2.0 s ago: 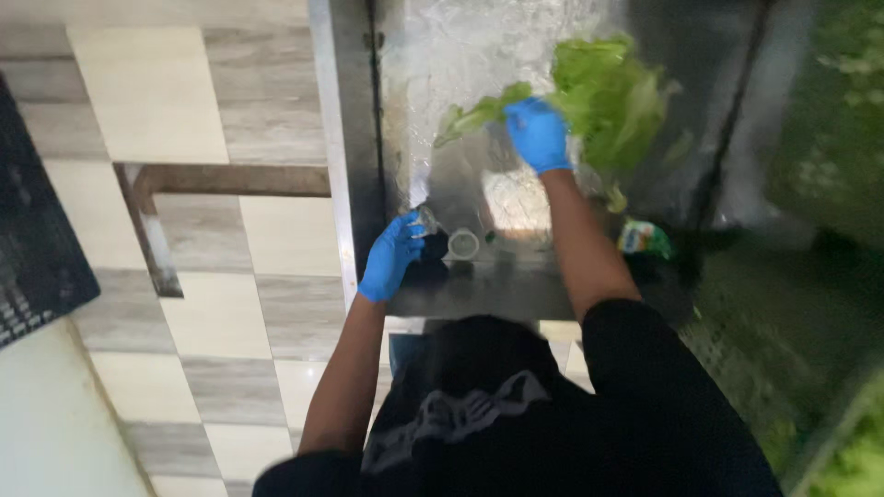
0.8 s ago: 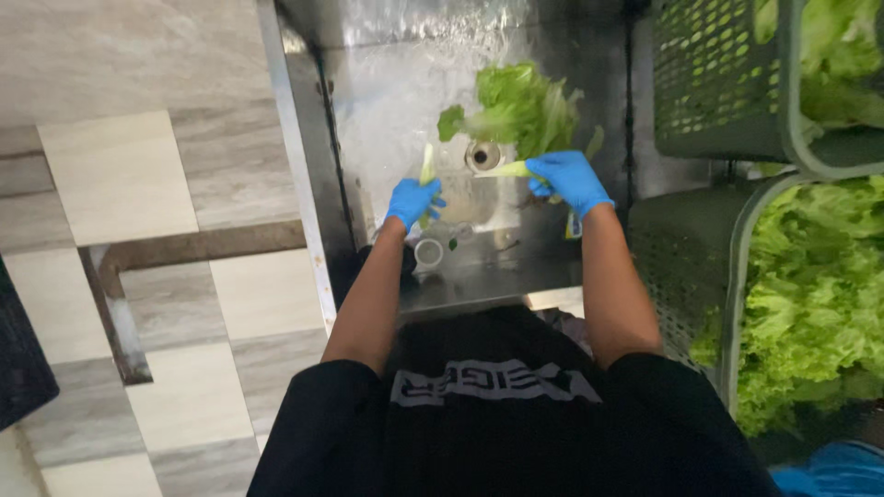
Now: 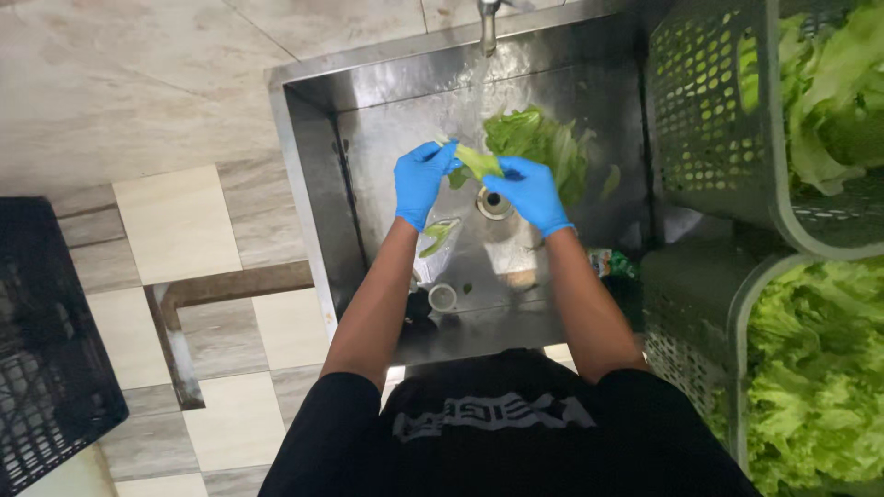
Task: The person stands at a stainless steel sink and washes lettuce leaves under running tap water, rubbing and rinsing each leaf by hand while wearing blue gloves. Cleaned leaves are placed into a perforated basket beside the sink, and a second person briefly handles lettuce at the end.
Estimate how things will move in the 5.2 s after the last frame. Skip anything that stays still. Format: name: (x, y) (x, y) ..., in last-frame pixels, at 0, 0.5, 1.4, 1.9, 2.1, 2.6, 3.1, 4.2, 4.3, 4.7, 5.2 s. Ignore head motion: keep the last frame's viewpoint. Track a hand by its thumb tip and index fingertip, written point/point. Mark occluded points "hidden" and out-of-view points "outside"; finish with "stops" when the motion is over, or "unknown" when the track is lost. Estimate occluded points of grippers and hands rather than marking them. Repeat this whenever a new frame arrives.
small pale lettuce leaf: (474, 160) (460, 85) (472, 87) (498, 86) (453, 77) (462, 130) (466, 77) hidden hidden hidden hidden
small narrow lettuce leaf: (439, 236) (439, 236) (439, 236) (439, 236) (439, 236) (439, 236) (439, 236) (439, 236) (439, 236) (432, 243) (410, 226)
left hand: (454, 144)/(457, 141) (456, 75)/(457, 64) (463, 70)/(459, 71) (489, 46)/(481, 59) (427, 43)/(429, 35) (439, 144)/(448, 136) (461, 75)/(468, 58) (425, 304)/(428, 295) (420, 303)/(421, 293) (401, 343)/(397, 333) (426, 249)/(423, 238)
right hand: (487, 175)/(487, 158) (464, 87)/(463, 75) (468, 78)/(470, 86) (504, 85)/(504, 97) (496, 82)/(488, 81) (474, 115)/(459, 112) (485, 50)/(489, 40) unknown

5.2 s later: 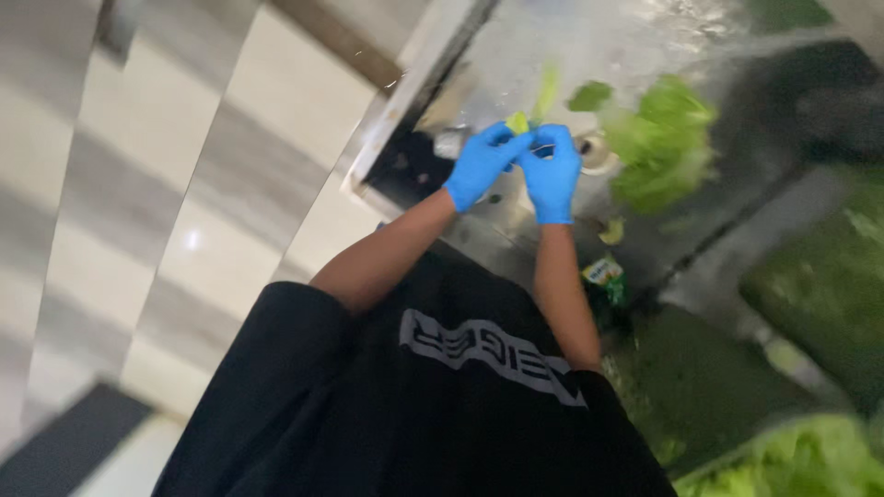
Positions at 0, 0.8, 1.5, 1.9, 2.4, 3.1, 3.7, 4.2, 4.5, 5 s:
small narrow lettuce leaf: (536, 105) (585, 97) (822, 31) (823, 45) (846, 46) (816, 30) (838, 59) outside hidden hidden
left hand: (529, 141)/(528, 126) (589, 148)/(605, 123) (813, 27)/(802, 30) (794, 52)/(797, 49) (832, 38)/(824, 34) (807, 12)/(809, 8) (804, 44)/outside (724, 15)/(718, 14) (559, 133)/(562, 132) (450, 154)/(455, 152)
right hand: (522, 143)/(536, 135) (669, 222)/(678, 217) (835, 7)/(831, 9) (840, 29)/(844, 18) (855, 37)/(862, 32) (828, 24)/(850, 1) (869, 46)/outside outside unknown

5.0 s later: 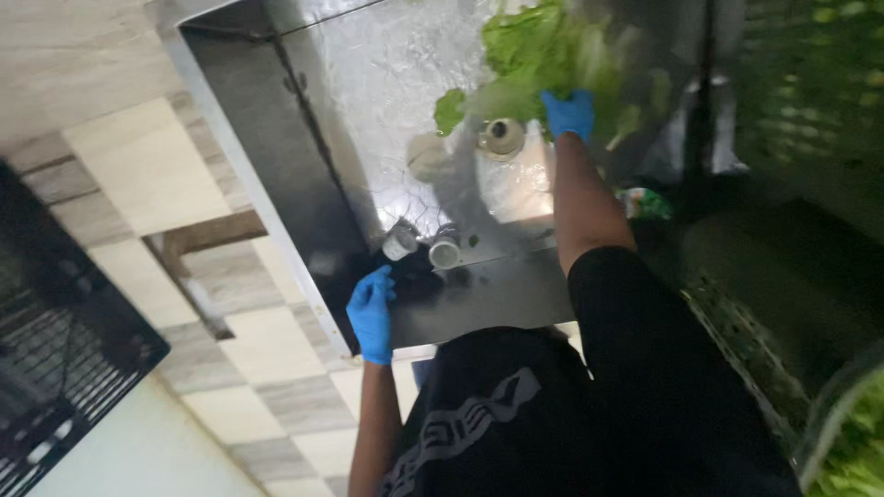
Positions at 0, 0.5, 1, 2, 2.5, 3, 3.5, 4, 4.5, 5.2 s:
long broad lettuce leaf: (541, 69) (563, 90) (497, 132) (437, 41) outside outside outside outside outside (611, 143)
left hand: (384, 278)/(389, 269) (446, 216)/(453, 205) (499, 109)/(526, 99) outside/(421, 8) outside/(409, 5) outside outside outside outside (407, 79)/(419, 82)
right hand: (536, 69)/(567, 59) (553, 120)/(570, 124) (535, 252)/(540, 217) outside/(479, 17) outside (479, 56)/(465, 18) outside outside outside (672, 132)/(685, 124)

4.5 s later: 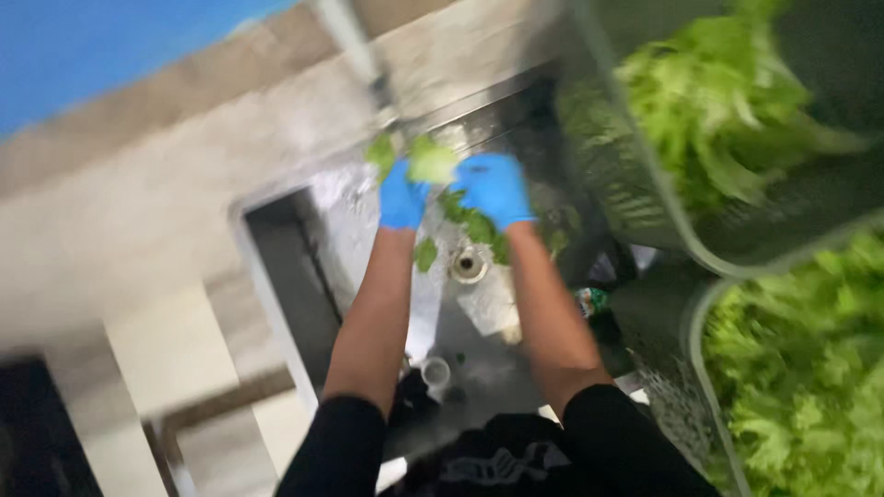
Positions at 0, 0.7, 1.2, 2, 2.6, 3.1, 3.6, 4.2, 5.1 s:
long broad lettuce leaf: (413, 157) (535, 255) (472, 254) hidden hidden hidden (690, 118) stops
wide ruffled lettuce leaf: hidden hidden hidden (514, 248) (509, 221) (437, 218) (396, 197) (430, 185) (404, 183)
left hand: (401, 139)/(411, 134) (385, 241)/(393, 241) (442, 295)/(446, 268) (340, 366)/(348, 349) (358, 396)/(369, 381) (398, 261)/(382, 238) (386, 200)/(385, 190) (403, 174)/(418, 170) (389, 215)/(387, 174)
right hand: (460, 181)/(459, 176) (561, 241)/(569, 236) (546, 280)/(541, 271) (827, 231)/(812, 225) (511, 205)/(523, 193) (440, 214)/(450, 195) (411, 156)/(410, 147) (419, 227)/(408, 215) (421, 155)/(413, 141)

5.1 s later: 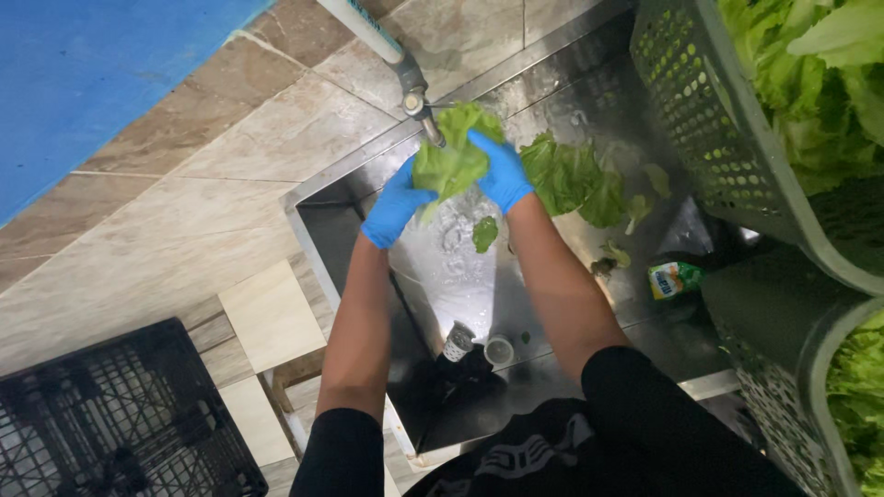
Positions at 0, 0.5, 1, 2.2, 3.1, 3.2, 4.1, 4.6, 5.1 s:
wide ruffled lettuce leaf: (453, 155) (459, 148) (472, 142) hidden hidden hidden outside stops
crumpled green lettuce leaf: hidden hidden hidden hidden (579, 185) (584, 185) (470, 179) (506, 166) (473, 152)
left hand: (439, 193)/(434, 146) (433, 187)/(427, 140) (448, 164)/(450, 126) (419, 350)/(427, 364) (457, 353)/(469, 352) (461, 341)/(473, 344) (453, 160)/(467, 136) (430, 122)/(450, 114) (454, 133)/(460, 123)
right hand: (468, 123)/(459, 106) (489, 128)/(484, 88) (512, 109)/(516, 78) outside (590, 179)/(613, 181) (592, 189)/(614, 197) (507, 197)/(519, 152) (506, 158)/(505, 139) (468, 143)/(464, 129)

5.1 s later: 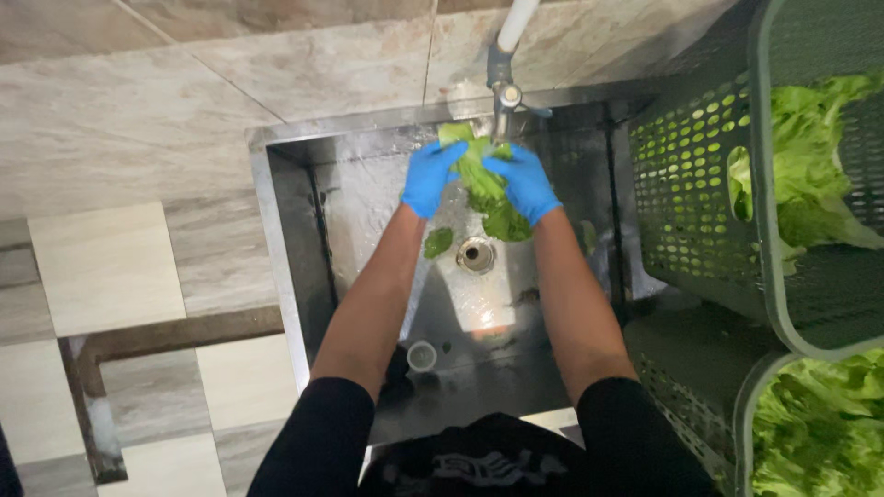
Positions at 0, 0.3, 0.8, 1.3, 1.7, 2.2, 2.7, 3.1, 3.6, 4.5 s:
crumpled green lettuce leaf: (477, 163) (460, 142) (495, 150) (482, 147) (491, 144) (487, 134) (477, 151) (512, 218) (428, 352) (640, 295)
left hand: (468, 139)/(470, 131) (454, 127)/(453, 117) (491, 135)/(486, 145) (476, 131)/(479, 135) (483, 132)/(487, 138) (472, 151)/(469, 138) (434, 181)/(442, 181) (394, 293)/(389, 273) (426, 338)/(438, 318) (380, 353)/(383, 360)
right hand: (479, 153)/(479, 139) (485, 149)/(487, 139) (547, 191)/(535, 179) (481, 151)/(496, 128) (480, 146)/(506, 113) (522, 150)/(485, 151) (481, 142)/(474, 138) (512, 211)/(518, 200) (421, 361)/(424, 326) (700, 368)/(710, 381)

